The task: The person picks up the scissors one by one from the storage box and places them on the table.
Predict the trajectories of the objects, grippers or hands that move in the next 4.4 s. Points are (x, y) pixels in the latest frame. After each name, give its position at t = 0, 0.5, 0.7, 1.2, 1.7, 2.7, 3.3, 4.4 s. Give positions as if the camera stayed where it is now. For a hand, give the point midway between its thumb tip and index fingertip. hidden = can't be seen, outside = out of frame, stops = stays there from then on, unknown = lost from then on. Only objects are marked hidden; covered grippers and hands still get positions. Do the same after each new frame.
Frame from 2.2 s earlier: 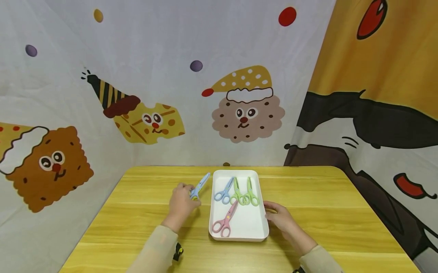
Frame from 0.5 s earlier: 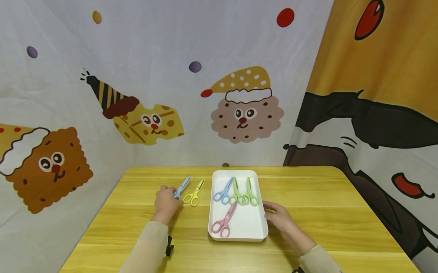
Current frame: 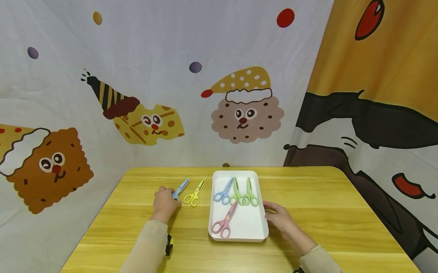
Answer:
left hand: (177, 200) (177, 200) (177, 200) (176, 198) (177, 197) (178, 190) (180, 185) (209, 190)

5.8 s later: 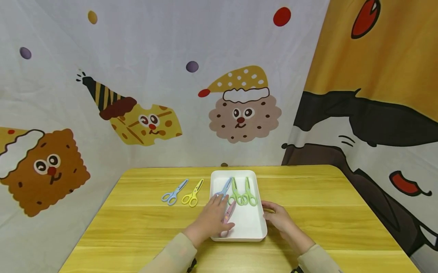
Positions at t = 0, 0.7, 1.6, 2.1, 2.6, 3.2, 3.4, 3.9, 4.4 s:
pink scissors: (227, 217) (229, 214) (231, 218) (234, 220) (234, 220) (234, 218) (233, 218) (232, 212) (230, 205)
left hand: (232, 210) (230, 224) (231, 229) (230, 229) (229, 230) (230, 231) (229, 231) (231, 222) (228, 217)

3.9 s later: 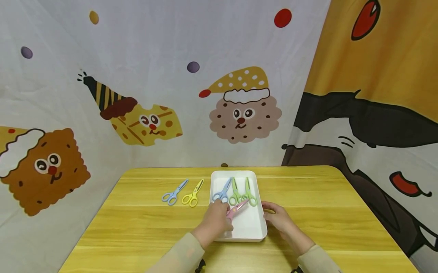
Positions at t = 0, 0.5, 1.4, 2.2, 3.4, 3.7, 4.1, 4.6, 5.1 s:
pink scissors: (233, 212) (230, 205) (224, 199) (212, 195) (193, 193) (188, 192) (181, 189) (174, 191) (171, 190)
left hand: (231, 223) (228, 218) (221, 210) (211, 204) (193, 203) (188, 201) (180, 198) (173, 199) (170, 197)

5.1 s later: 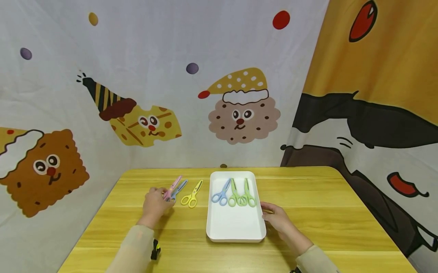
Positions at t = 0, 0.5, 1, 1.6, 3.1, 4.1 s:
pink scissors: (170, 191) (163, 191) (159, 191) (155, 192) stops
left hand: (170, 198) (162, 198) (157, 201) (152, 201) (153, 200) (152, 197)

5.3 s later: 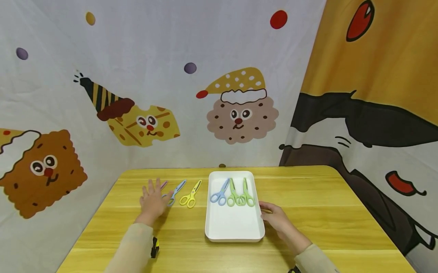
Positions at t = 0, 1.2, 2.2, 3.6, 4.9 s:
left hand: (165, 184) (200, 182) (226, 188) (248, 196) (251, 198)

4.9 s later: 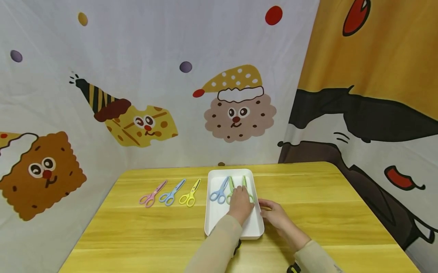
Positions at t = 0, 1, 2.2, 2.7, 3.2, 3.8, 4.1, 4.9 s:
green scissors: (246, 190) (245, 191) (241, 190) (241, 191) (240, 190) (239, 187) (238, 186) (234, 185)
left hand: (250, 196) (252, 203) (242, 199) (241, 200) (240, 200) (239, 197) (239, 196) (235, 192)

